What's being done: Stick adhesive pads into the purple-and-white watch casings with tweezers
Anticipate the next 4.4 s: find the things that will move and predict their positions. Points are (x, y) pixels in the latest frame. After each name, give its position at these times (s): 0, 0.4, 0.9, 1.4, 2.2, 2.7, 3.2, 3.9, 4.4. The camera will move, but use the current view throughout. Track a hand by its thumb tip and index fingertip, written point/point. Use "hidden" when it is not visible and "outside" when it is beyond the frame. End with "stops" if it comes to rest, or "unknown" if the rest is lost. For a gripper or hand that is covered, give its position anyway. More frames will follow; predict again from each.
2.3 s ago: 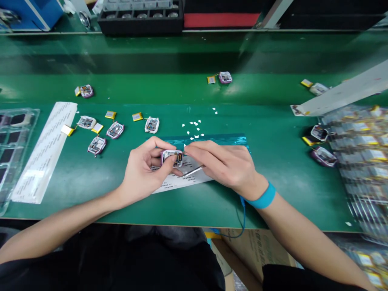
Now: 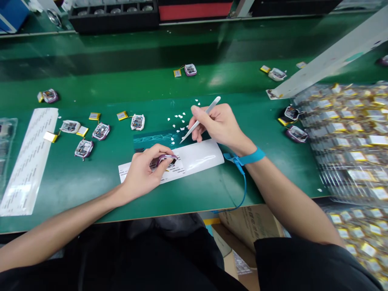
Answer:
metal tweezers: (201, 120) (192, 128) (191, 130) (195, 123) (196, 120) (198, 129) (194, 133) (200, 135) (218, 139)
purple-and-white watch casing with battery: (164, 161) (163, 161) (164, 160) (163, 161) (164, 161) (166, 155) (167, 158) (167, 157) (164, 151)
left hand: (171, 158)/(173, 157) (171, 158)/(173, 157) (171, 159)/(173, 157) (170, 158)/(172, 157) (171, 159)/(174, 157) (175, 162)/(176, 148) (177, 164)/(176, 147) (172, 164)/(177, 144) (164, 149)/(170, 137)
right hand: (187, 110)/(190, 133) (179, 122)/(185, 140) (178, 134)/(184, 143) (184, 125)/(186, 134) (187, 119)/(186, 130) (181, 131)/(181, 146) (178, 133)/(178, 151) (182, 134)/(179, 151) (197, 136)/(185, 141)

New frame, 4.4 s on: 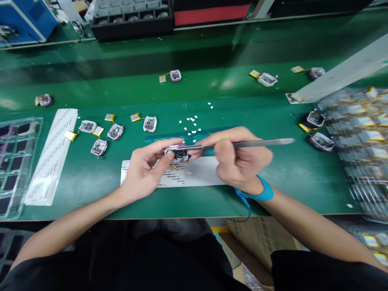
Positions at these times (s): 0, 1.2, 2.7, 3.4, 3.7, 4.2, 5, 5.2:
metal tweezers: (236, 145) (188, 155) (192, 174) (186, 176) (188, 172) (189, 169) (187, 169) (186, 167)
purple-and-white watch casing with battery: (177, 154) (158, 157) (140, 133) (144, 139) (145, 137) (138, 122) (94, 91) (94, 91)
purple-and-white watch casing with battery: (175, 75) (175, 75) (175, 75) (175, 75) (175, 75) (175, 75) (148, 78) (150, 80)
left hand: (177, 152)/(183, 141) (154, 161)/(164, 159) (147, 134)/(137, 138) (157, 142)/(142, 146) (158, 139)/(149, 132) (140, 120)/(131, 108) (144, 87)/(149, 75) (147, 92)/(153, 85)
right hand: (213, 141)/(200, 145) (174, 154)/(165, 152) (185, 165)/(167, 162) (178, 165)/(162, 164) (180, 164)/(160, 158) (179, 162)/(161, 157) (176, 158)/(162, 155) (176, 158)/(162, 153)

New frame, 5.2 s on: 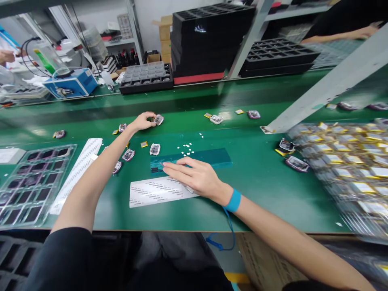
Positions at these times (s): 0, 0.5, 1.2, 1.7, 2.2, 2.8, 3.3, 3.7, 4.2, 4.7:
metal tweezers: (182, 181) (196, 167) (194, 179) (186, 183) (191, 167) (189, 162) (188, 180) (181, 188) (182, 187) (188, 186)
purple-and-white watch casing with battery: (158, 120) (165, 127) (171, 168) (168, 172) (171, 171) (170, 174) (169, 171) (169, 174) (168, 171) (167, 172)
left hand: (156, 126)/(160, 121) (168, 129)/(167, 130) (177, 168)/(173, 166) (172, 174)/(171, 173) (176, 173)/(176, 170) (178, 173)/(179, 172) (175, 172)/(169, 169) (174, 177)/(170, 175) (171, 173)/(171, 172) (172, 176)/(167, 175)
right hand: (175, 173)/(164, 170) (187, 166)/(176, 161) (181, 172)/(180, 171) (183, 174)/(175, 175) (180, 168)/(177, 170) (191, 160)/(182, 156) (191, 168)/(177, 167) (183, 175)/(175, 170) (186, 175)/(176, 171) (186, 175)/(172, 169)

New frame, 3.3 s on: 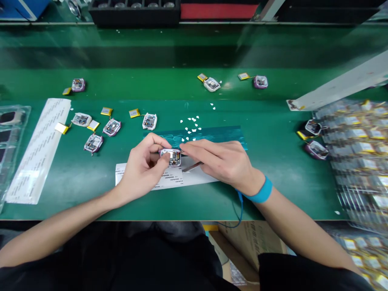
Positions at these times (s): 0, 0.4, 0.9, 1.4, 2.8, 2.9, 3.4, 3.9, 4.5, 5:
metal tweezers: (193, 167) (183, 177) (186, 177) (193, 175) (198, 142) (197, 144) (218, 126) (208, 133) stops
purple-and-white watch casing with battery: (171, 158) (171, 163) (170, 158) (168, 160) (173, 152) (173, 153) (172, 151) (178, 161) stops
left hand: (177, 156)/(169, 152) (175, 162)/(170, 159) (171, 156)/(172, 156) (171, 160)/(165, 160) (175, 150)/(167, 152) (175, 149)/(167, 152) (178, 152)/(172, 144) (184, 171)/(188, 153) (186, 174)/(188, 157) (182, 167)/(187, 159)
right hand: (199, 150)/(179, 148) (188, 161)/(176, 152) (193, 162)/(178, 154) (191, 159)/(173, 152) (184, 142)/(183, 161) (184, 144)/(183, 161) (206, 126)/(194, 140) (192, 136)/(186, 151) (191, 138)/(187, 153) (189, 140)/(184, 154)

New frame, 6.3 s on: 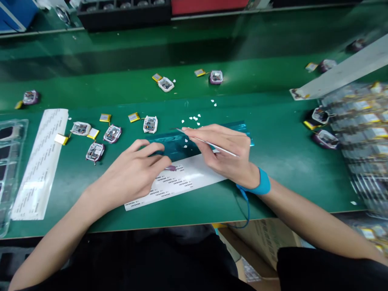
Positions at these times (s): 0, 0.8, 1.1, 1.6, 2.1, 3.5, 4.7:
metal tweezers: (209, 144) (200, 178) (196, 184) (197, 184) (204, 177) (213, 151) (214, 161)
purple-and-white watch casing with battery: (170, 167) (141, 143) (147, 148) (152, 147) (150, 142) (68, 96) (68, 96)
white watch casing with battery: (166, 84) (166, 84) (166, 84) (166, 84) (166, 84) (178, 142) (182, 167)
left hand: (159, 165)/(171, 167) (156, 141)/(143, 149) (160, 145)/(143, 156) (164, 146)/(154, 144) (166, 144)/(155, 133) (181, 137)/(178, 130) (193, 167)/(192, 160)
right hand: (194, 141)/(179, 138) (189, 166)/(170, 165) (183, 173)/(169, 171) (185, 172)/(170, 170) (191, 163)/(177, 160) (199, 145)/(188, 133) (196, 153)/(188, 154)

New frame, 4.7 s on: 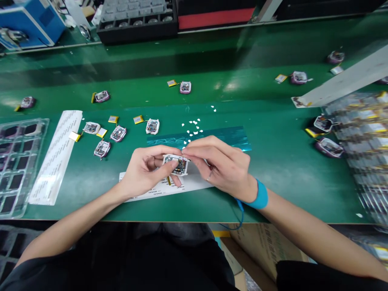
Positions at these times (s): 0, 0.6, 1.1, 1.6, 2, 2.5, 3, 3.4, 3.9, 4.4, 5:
metal tweezers: (205, 161) (199, 170) (192, 182) (205, 157) (213, 157) (214, 154) (197, 156) (206, 145) (212, 146) stops
white watch casing with battery: (176, 165) (173, 163) (172, 160) (171, 162) (173, 159) (170, 156) (170, 156) (169, 157) (175, 165) stops
left hand: (186, 165)/(185, 159) (183, 162)/(177, 154) (180, 161)/(174, 157) (174, 158)/(170, 159) (180, 162)/(178, 155) (176, 153)/(172, 153) (175, 154)/(173, 155) (176, 155)/(175, 154) (184, 176)/(188, 161) stops
right hand: (190, 153)/(182, 153) (193, 150)/(178, 148) (190, 159)/(178, 152) (178, 155)/(174, 159) (179, 156)/(181, 159) (200, 142)/(193, 166) (182, 153)/(185, 171) (197, 139)/(193, 157) (193, 136)/(189, 157) stops

